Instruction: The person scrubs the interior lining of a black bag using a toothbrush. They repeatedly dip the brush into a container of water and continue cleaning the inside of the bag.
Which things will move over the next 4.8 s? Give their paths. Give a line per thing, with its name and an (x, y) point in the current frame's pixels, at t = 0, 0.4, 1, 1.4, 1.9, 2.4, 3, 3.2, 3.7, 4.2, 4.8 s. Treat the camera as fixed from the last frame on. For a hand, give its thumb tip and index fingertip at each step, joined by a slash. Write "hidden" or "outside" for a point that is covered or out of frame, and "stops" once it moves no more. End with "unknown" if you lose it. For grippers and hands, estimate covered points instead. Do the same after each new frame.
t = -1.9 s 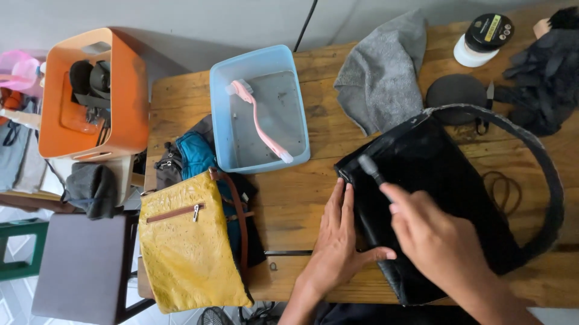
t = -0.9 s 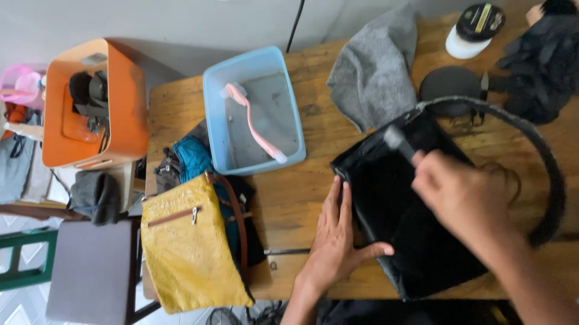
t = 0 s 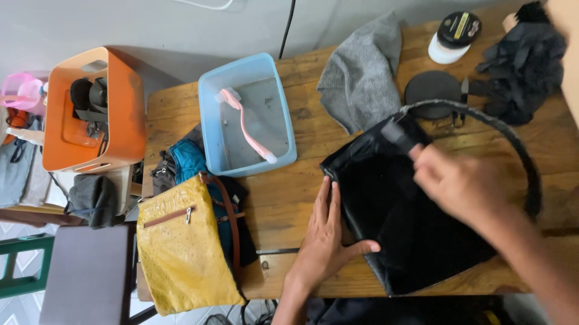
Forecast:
grey toothbrush with dark handle: (409, 146) (402, 145) (332, 135) (283, 128) (362, 185) (399, 156) (396, 144) (391, 144) (378, 168) (387, 166) (434, 127)
black bag with strap: (412, 208) (410, 207) (406, 213) (410, 208) (409, 193) (412, 200) (414, 195) (411, 194) (413, 198) (420, 196) (421, 199)
grey cleaning cloth: (361, 77) (361, 77) (361, 77) (361, 77) (361, 77) (361, 77) (361, 77) (361, 77) (361, 77) (365, 71) (329, 76)
left hand: (378, 247)/(334, 182) (377, 248)/(332, 184) (373, 254)/(329, 185) (374, 257)/(332, 185) (365, 246)/(331, 184) (346, 195)/(330, 187) (339, 188)/(333, 190) (338, 190)/(333, 191) (340, 189)/(328, 185) (388, 79)/(373, 35) (369, 117)/(355, 100)
right hand: (421, 167)/(423, 169) (415, 157)/(418, 158) (270, 102)/(274, 117) (308, 141)/(305, 137) (375, 206)/(375, 199) (416, 165)/(403, 153) (406, 145)/(410, 137) (404, 147)/(406, 137) (391, 165)/(393, 158) (392, 164)/(399, 159) (431, 150)/(441, 127)

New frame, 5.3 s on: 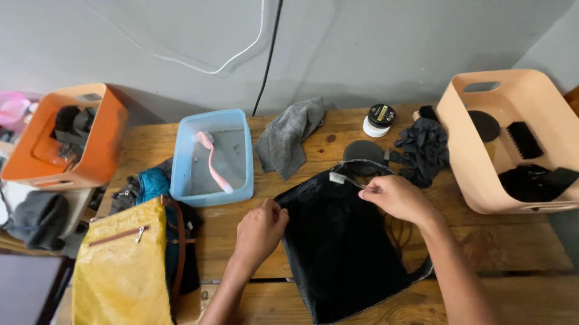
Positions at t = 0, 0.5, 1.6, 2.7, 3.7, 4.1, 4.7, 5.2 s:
grey toothbrush with dark handle: (357, 184) (371, 173) (335, 190) (322, 182) (313, 156) (329, 188) (325, 199) (332, 192)
black bag with strap: (346, 242) (353, 234) stops
left hand: (286, 212)/(278, 218) (297, 205)/(290, 211) (299, 215)/(292, 214) (300, 214)/(292, 214) (299, 212)/(292, 214) (300, 215)/(293, 214) (304, 225)/(294, 212) (303, 225)/(294, 213)
right hand: (360, 198)/(365, 199) (375, 181)/(382, 185) (346, 194)/(341, 190) (331, 189)/(328, 179) (324, 156)/(323, 152) (340, 191)/(336, 186) (335, 197)/(332, 193) (341, 193)/(339, 189)

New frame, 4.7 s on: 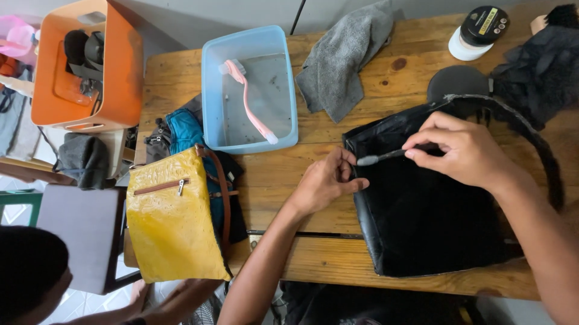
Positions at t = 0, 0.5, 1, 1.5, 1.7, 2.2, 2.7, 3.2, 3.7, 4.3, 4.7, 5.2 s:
grey toothbrush with dark handle: (397, 153) (406, 144) (409, 146) (411, 149) (405, 150) (407, 150) (417, 149) (440, 142) (443, 137) (444, 141) (446, 143) (449, 134)
right hand: (411, 152)/(407, 146) (420, 146)/(417, 141) (424, 148)/(422, 144) (425, 146)/(423, 142) (418, 149)/(415, 144) (420, 149)/(417, 144) (438, 145)/(435, 142) (462, 144)/(460, 141) (465, 142)/(462, 138) (464, 144)/(461, 140) (467, 144)/(462, 138) (469, 137)/(465, 132)

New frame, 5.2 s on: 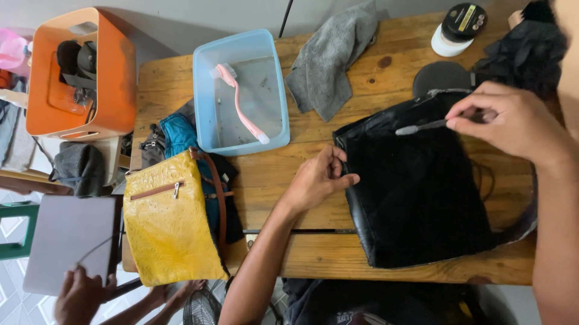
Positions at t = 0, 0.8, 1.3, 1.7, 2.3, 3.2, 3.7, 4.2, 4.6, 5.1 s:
grey toothbrush with dark handle: (434, 125) (436, 125) (436, 129) (435, 132) (392, 119) (300, 85) (456, 161) (435, 155) (453, 143) (451, 146)
black bag with strap: (413, 182) (414, 183) (415, 184) (412, 182) (411, 187) (409, 194) (407, 186) (406, 186) (409, 191) (409, 189)
left hand: (357, 178)/(345, 164) (358, 180)/(344, 165) (358, 179)/(345, 165) (357, 180)/(344, 165) (366, 176)/(341, 160) (373, 194)/(340, 156) stops
right hand: (453, 126)/(449, 122) (456, 127)/(453, 123) (455, 131)/(450, 128) (453, 132)/(452, 131) (414, 124)/(407, 112) (312, 83)/(312, 75) (470, 184)/(462, 162) (456, 177)/(449, 160) (457, 167)/(452, 161) (456, 171)/(451, 159)

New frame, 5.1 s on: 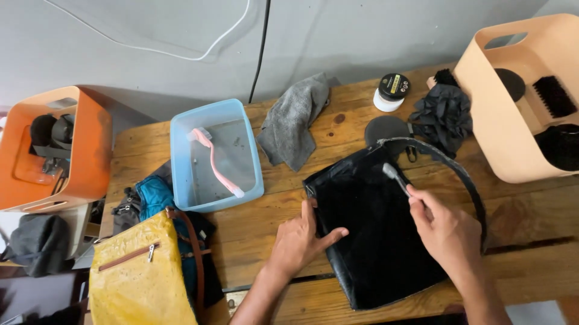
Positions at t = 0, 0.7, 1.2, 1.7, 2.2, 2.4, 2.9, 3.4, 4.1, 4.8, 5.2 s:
grey toothbrush with dark handle: (403, 184) (385, 195) (396, 185) (407, 155) (415, 166) (410, 163) (407, 155) (401, 149) (399, 153) (400, 151) (398, 142)
left hand: (345, 232)/(314, 205) (347, 233)/(315, 204) (349, 159)/(331, 163) (371, 144)/(361, 150) (367, 147)/(362, 153) (366, 145)/(362, 153) (365, 144)/(363, 153) (365, 145)/(364, 153) (365, 145)/(365, 153) (364, 145)/(363, 153) (360, 146)/(362, 152)
right hand: (411, 205)/(406, 195) (401, 208)/(394, 199) (411, 185)/(410, 185) (424, 157)/(419, 153) (430, 169)/(429, 169) (426, 167)/(427, 166) (422, 160)/(421, 158) (415, 153)/(416, 149) (416, 154)/(414, 153) (413, 150)/(416, 152) (406, 146)/(405, 149)

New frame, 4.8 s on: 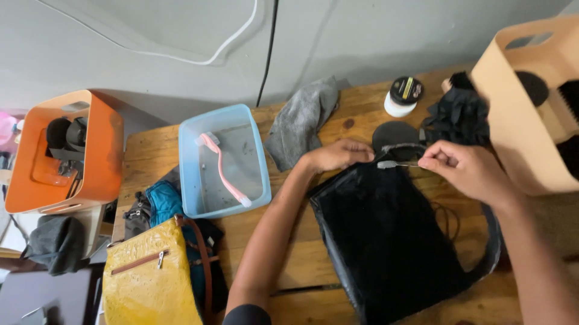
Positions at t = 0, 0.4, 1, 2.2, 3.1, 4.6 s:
grey toothbrush with dark handle: (410, 164) (408, 157) hidden (421, 168) (408, 158) (407, 153)
right hand: (423, 164)/(427, 166) (416, 162)/(416, 165) (233, 157)/(235, 163) (430, 167)/(439, 170) (422, 164)/(429, 167) (417, 159)/(424, 162)

